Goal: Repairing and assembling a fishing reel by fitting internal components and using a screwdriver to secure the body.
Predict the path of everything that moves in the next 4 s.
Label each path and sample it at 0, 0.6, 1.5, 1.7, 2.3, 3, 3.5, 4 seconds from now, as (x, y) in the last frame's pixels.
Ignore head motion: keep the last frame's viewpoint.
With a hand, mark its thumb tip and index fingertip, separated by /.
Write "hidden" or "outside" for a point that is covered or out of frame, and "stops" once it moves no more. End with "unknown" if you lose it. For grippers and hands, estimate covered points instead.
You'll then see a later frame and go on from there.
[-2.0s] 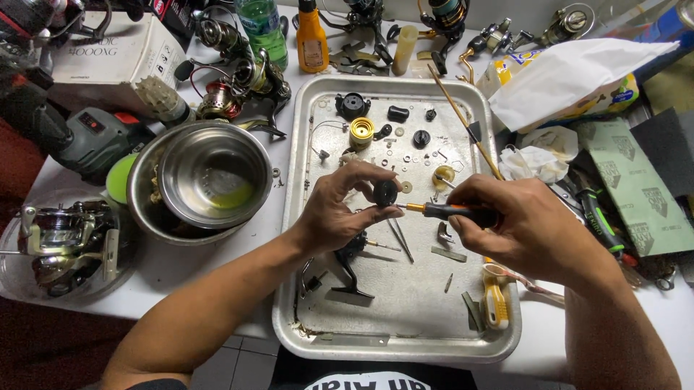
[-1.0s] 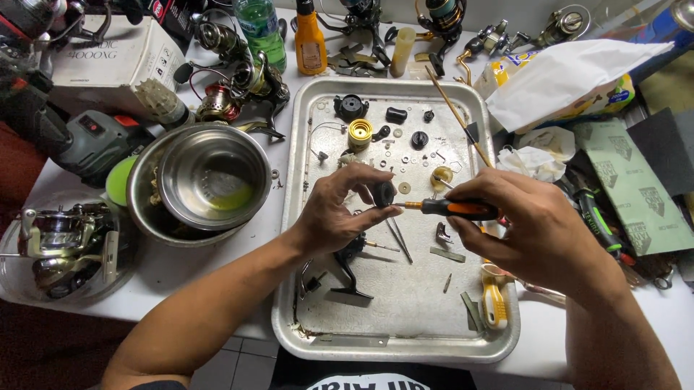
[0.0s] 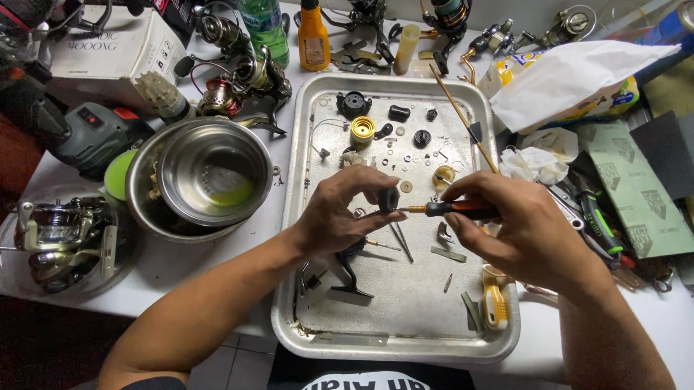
black and orange screwdriver: (452, 209) (453, 207) (494, 204) (470, 221) (448, 242) (458, 240) (452, 233) (444, 234)
black round clutch cover: (388, 198) (390, 204) (395, 208) (397, 213) (390, 214) (395, 207) (395, 214) (396, 215)
black round roller clutch ring: (391, 198) (394, 204) (398, 210) (399, 216) (391, 217) (395, 207) (395, 214) (396, 215)
left hand: (398, 219)/(396, 186) (400, 222)/(396, 192) (407, 225)/(404, 194) (409, 227)/(407, 203) (410, 232)/(394, 207) (401, 232)/(406, 187) (403, 242)/(403, 198) (406, 242)/(404, 198)
right hand: (450, 222)/(446, 206) (456, 209)/(456, 182) (498, 206)/(508, 182) (466, 229)/(482, 206) (448, 259)/(461, 236) (453, 255)/(474, 236) (447, 246)/(470, 229) (436, 246)/(457, 232)

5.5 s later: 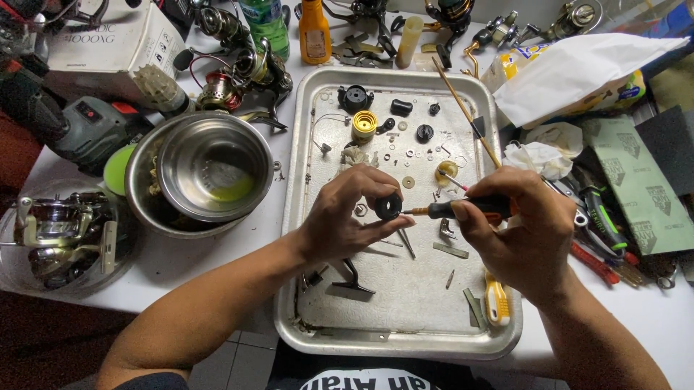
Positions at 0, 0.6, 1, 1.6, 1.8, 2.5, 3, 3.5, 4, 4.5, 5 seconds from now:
black and orange screwdriver: (455, 209) (449, 213) (447, 208) (449, 212) (442, 209) (454, 211) (426, 228) (412, 228) (389, 217) (405, 225) (407, 221)
black round clutch cover: (388, 206) (389, 206) (389, 203) (391, 203) (386, 198) (389, 201) (379, 206) (370, 210) (361, 215) (360, 218) hidden
left hand: (409, 228)/(387, 195) (407, 221)/(394, 199) (406, 218)/(390, 194) (408, 220)/(392, 197) (403, 213)/(389, 192) (406, 224)/(397, 191) (360, 218)/(371, 231) (341, 207)/(363, 227) (347, 183)/(364, 221) (350, 187)/(364, 225) (352, 160)/(358, 217)
right hand: (457, 206)/(474, 195) (457, 212)/(450, 202) (457, 211)/(450, 201) (462, 212)/(449, 206) (461, 216)/(441, 208) (461, 220)/(441, 200) (423, 242)/(406, 228) (409, 238)/(394, 227) (404, 248)/(393, 212) (408, 225)/(399, 237) (396, 230)/(390, 187)

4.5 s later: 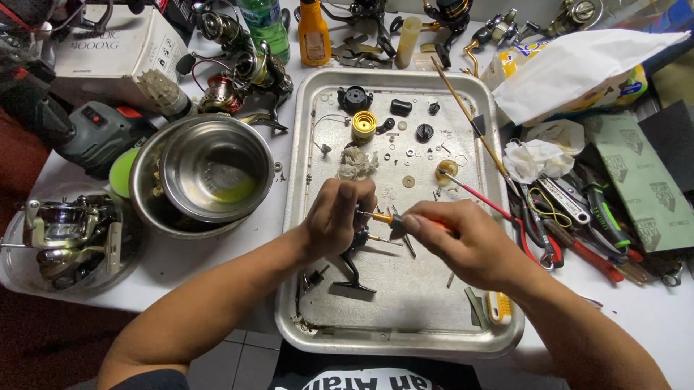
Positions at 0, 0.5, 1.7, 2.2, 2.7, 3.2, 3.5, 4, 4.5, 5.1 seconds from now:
black and orange screwdriver: (403, 223) (405, 219) (410, 206) (410, 203) (413, 199) (414, 197) (413, 202) (407, 210) (407, 221) (409, 222)
black round clutch cover: (359, 217) hidden (354, 203) (357, 205) (358, 204) (359, 203) (359, 205) hidden hidden hidden
left hand: (348, 186)/(363, 225) (350, 159)/(357, 216) (344, 158)/(358, 214) (345, 159)/(360, 215) (349, 159)/(361, 215) (349, 159)/(361, 215) (352, 161)/(361, 217) (361, 174)/(364, 221) (370, 177)/(365, 223) (368, 165)/(371, 214)
right hand: (407, 223)/(398, 236) (394, 228)/(387, 185) (401, 220)/(424, 169) (447, 184)/(417, 177) (423, 210)/(423, 165) (421, 202)/(431, 155) (421, 214)/(425, 158) (420, 197)/(397, 208) (390, 230)/(377, 199) (387, 219)/(371, 200)

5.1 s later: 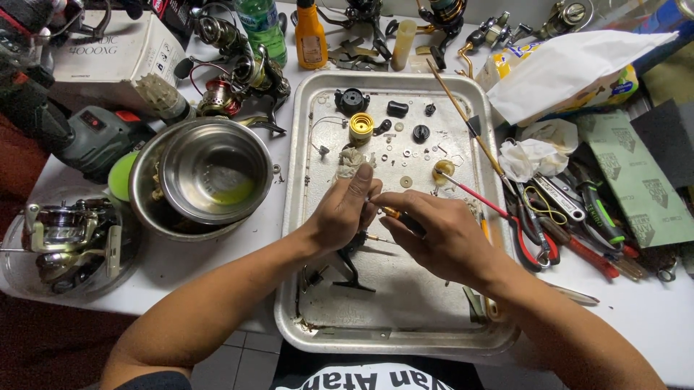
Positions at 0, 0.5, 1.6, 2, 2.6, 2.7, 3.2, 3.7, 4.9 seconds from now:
black and orange screwdriver: (408, 221) (397, 215) (422, 216) (430, 217) (459, 203) (458, 203) (453, 215) (452, 215) (508, 171)
black round clutch cover: hidden hidden (373, 208) (391, 212) (413, 202) (412, 202) (412, 204) (412, 203) (460, 162)
black round roller clutch ring: hidden hidden (375, 207) (392, 212) (411, 201) (410, 202) (407, 203) (408, 202) (400, 192)
left hand: (366, 165)/(370, 214) (360, 155)/(366, 214) (362, 168)/(406, 172) (367, 175)/(410, 168) (400, 200)/(410, 189) (398, 199)/(407, 191) (396, 207)/(405, 190) (397, 207)/(405, 187) (387, 193)/(403, 177)
right hand: (386, 218)/(370, 199) (395, 210)/(376, 202) (380, 228)/(387, 188) (392, 225)/(396, 193) (416, 219)/(416, 187) (417, 219)/(414, 187) (420, 218)/(422, 203) (421, 214)/(420, 201) (464, 187)/(472, 148)

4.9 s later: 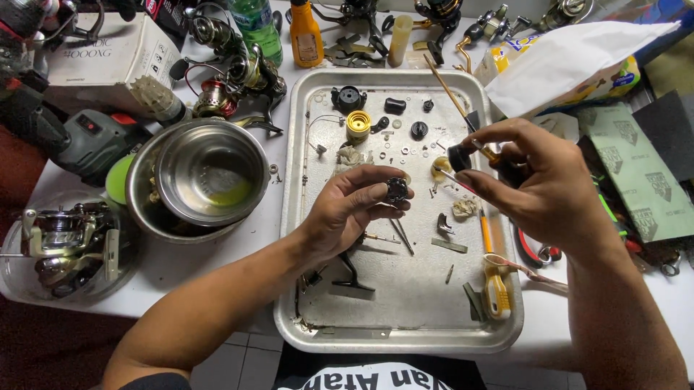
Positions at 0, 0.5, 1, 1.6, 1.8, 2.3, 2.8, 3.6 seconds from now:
black and orange screwdriver: (506, 168) (482, 179) (457, 198) (412, 278) stops
black round clutch cover: (459, 158) (426, 196) stops
black round roller clutch ring: (397, 191) (389, 185) (391, 188) (396, 191) (401, 198) (403, 204) (414, 211) (414, 211)
left hand: (383, 192)/(399, 175) (379, 181)/(398, 173) (381, 184)/(393, 177) (385, 184)/(396, 160) (395, 190)/(400, 161) (366, 158)/(372, 151) (436, 61)/(426, 39) (404, 3)/(382, 5)
right hand: (461, 184)/(469, 145) (450, 185)/(450, 164) (435, 209)/(443, 192) (417, 217)/(414, 185) (396, 211)/(393, 180) (407, 212)/(404, 186) (397, 112)/(412, 70) (404, 53)/(405, 14)

